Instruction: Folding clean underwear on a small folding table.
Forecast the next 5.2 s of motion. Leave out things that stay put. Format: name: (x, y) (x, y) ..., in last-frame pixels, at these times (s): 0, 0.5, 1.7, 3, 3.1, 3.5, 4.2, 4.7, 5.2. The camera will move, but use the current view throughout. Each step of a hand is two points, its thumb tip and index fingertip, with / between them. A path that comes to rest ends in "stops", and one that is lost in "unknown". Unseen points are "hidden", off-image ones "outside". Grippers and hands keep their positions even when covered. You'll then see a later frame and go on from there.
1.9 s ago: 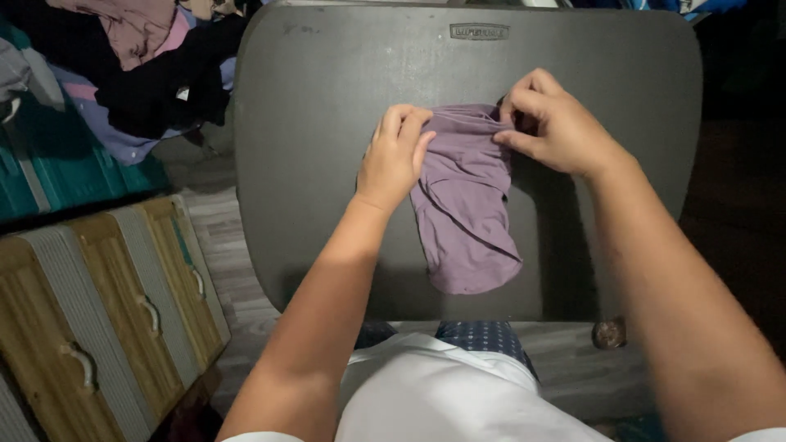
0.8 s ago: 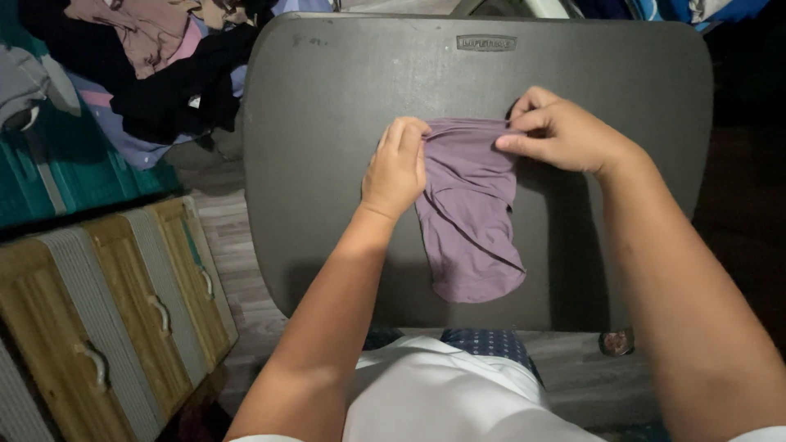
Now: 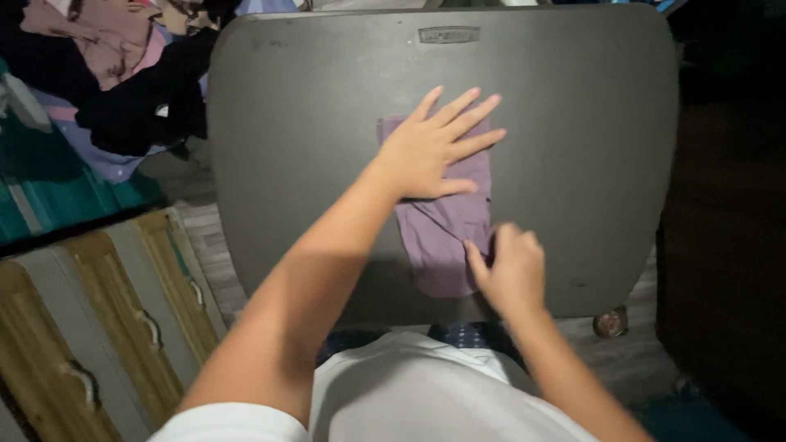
left hand: (475, 193)/(502, 131) (472, 204)/(495, 126) (463, 186)/(454, 99) (410, 158)/(398, 129) (409, 161)/(397, 127) (407, 160)/(408, 144) (447, 169)/(476, 131) (453, 188)/(478, 131) (448, 210)/(474, 126)
right hand: (468, 245)/(496, 241) (466, 286)/(491, 269) (458, 254)/(465, 248) (471, 153)/(486, 107) (472, 158)/(481, 115) (477, 163)/(484, 149) (442, 198)/(445, 182) (431, 230)/(442, 218) (425, 263)/(423, 252)

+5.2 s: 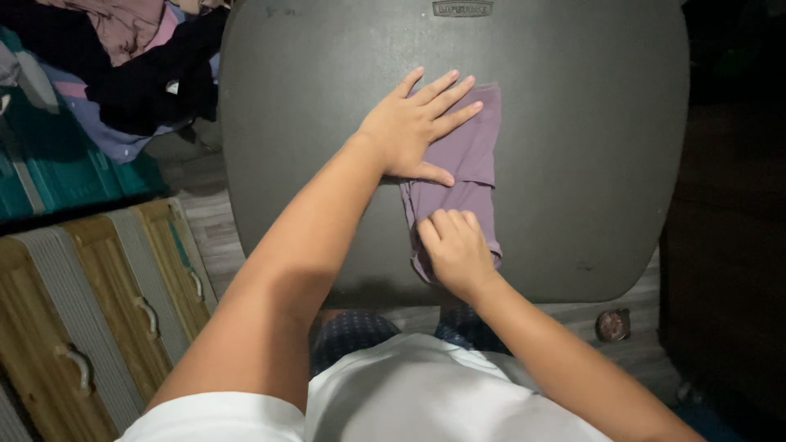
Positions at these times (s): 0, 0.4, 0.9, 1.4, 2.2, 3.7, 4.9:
purple underwear: (457, 187) (451, 183) (450, 177) (458, 209) (458, 216) (461, 208) (444, 196)
left hand: (450, 188)/(478, 102) (449, 171)/(446, 72) (407, 125)/(392, 109) (415, 183)/(411, 174) (403, 210)/(414, 201) (442, 226)/(460, 217) (421, 217)/(434, 194)
right hand: (425, 242)/(423, 230) (482, 156)/(512, 132) (487, 113)/(492, 105) (507, 190)/(508, 174) (502, 180)/(517, 161) (451, 270)/(442, 250) (465, 196)/(474, 188)

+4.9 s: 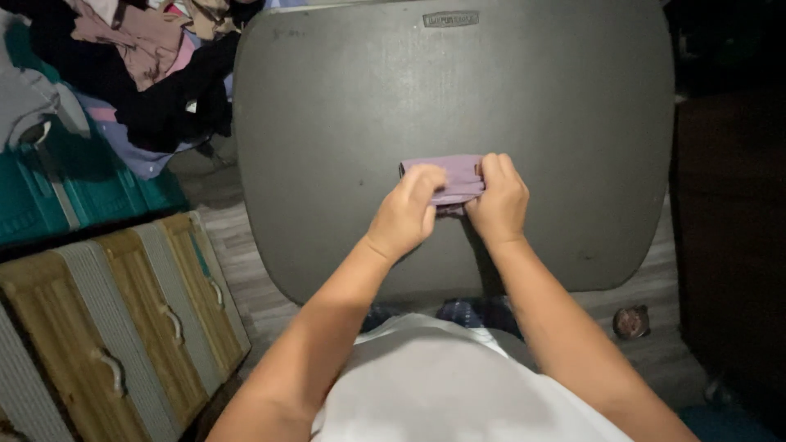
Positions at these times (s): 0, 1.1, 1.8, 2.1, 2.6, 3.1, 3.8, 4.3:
purple underwear: (452, 182) (435, 178) (424, 172) (424, 171) (422, 176) (429, 172) (415, 172) (405, 168)
left hand: (432, 204)/(442, 179) (462, 239)/(454, 209) (459, 227)/(450, 214) (458, 225)/(450, 206) (453, 214)/(453, 196) (451, 211)/(457, 184) (452, 219)/(440, 182) (436, 217)/(423, 190)
right hand: (474, 181)/(482, 172) (467, 190)/(472, 178) (439, 197)/(440, 191) (433, 202)/(426, 188) (426, 202)/(426, 187) (421, 211)/(419, 193) (444, 167)/(455, 155) (423, 200)/(414, 178)

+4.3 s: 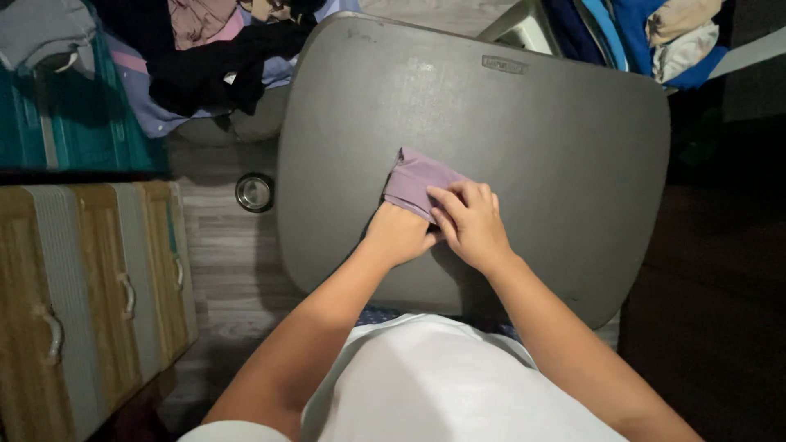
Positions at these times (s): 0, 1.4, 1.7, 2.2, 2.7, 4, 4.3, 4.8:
purple underwear: (424, 183) (455, 242) (469, 235) (487, 260) (504, 238) outside outside outside
left hand: (442, 236)/(435, 208) (447, 260)/(431, 235) (447, 216)/(423, 182) (452, 219)/(456, 219) (446, 207)/(458, 199) (526, 109)/(519, 65) (528, 105)/(519, 62) (533, 103)/(527, 58)
right hand: (434, 216)/(430, 194) (515, 214)/(541, 170) (550, 220)/(544, 219) (597, 262)/(535, 252) (637, 215)/(570, 206) outside outside outside

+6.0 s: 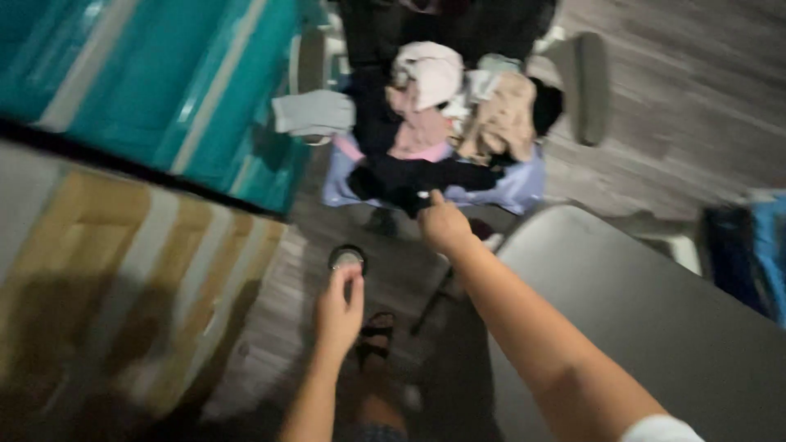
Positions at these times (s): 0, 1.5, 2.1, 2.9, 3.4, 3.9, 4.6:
black underwear: (420, 187) outside outside outside outside outside outside
left hand: (359, 277)/(356, 268) outside/(591, 440) outside outside outside/(503, 436) outside/(506, 426) outside
right hand: (424, 222)/(422, 222) outside outside outside outside outside outside

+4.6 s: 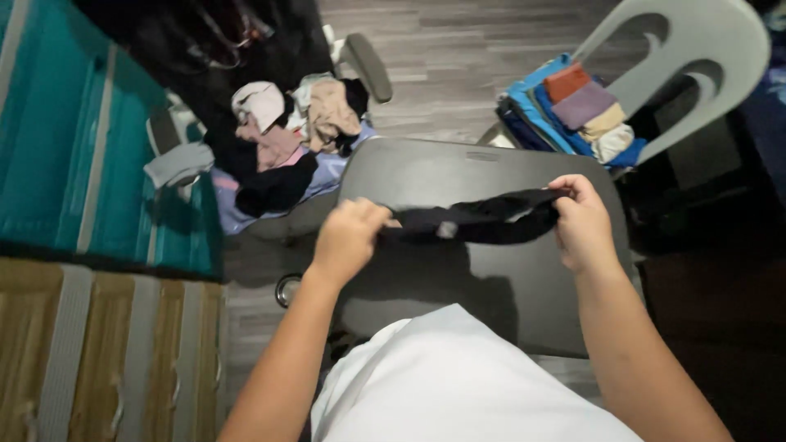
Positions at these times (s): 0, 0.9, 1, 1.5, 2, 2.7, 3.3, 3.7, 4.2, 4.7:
black underwear: (473, 221) (434, 227) (438, 229) (448, 221) (462, 212) (467, 200) (454, 238) (458, 190) (451, 197) (480, 189)
left hand: (371, 229)/(385, 215) (331, 184)/(344, 177) (331, 186)/(343, 184) (349, 221)/(354, 218) (341, 187)/(336, 193) (349, 190)/(350, 181) (310, 209)/(332, 195) (309, 207)/(337, 188) (359, 167)/(353, 170) (376, 182)/(381, 163)
right hand: (552, 202)/(553, 185) (554, 241)/(502, 235) (567, 237)/(538, 228) (571, 209)/(590, 213) (590, 206)/(595, 210) (595, 193)/(608, 196) (600, 232)/(583, 213) (606, 217)/(612, 211) (547, 173)/(556, 168) (588, 165)/(587, 153)

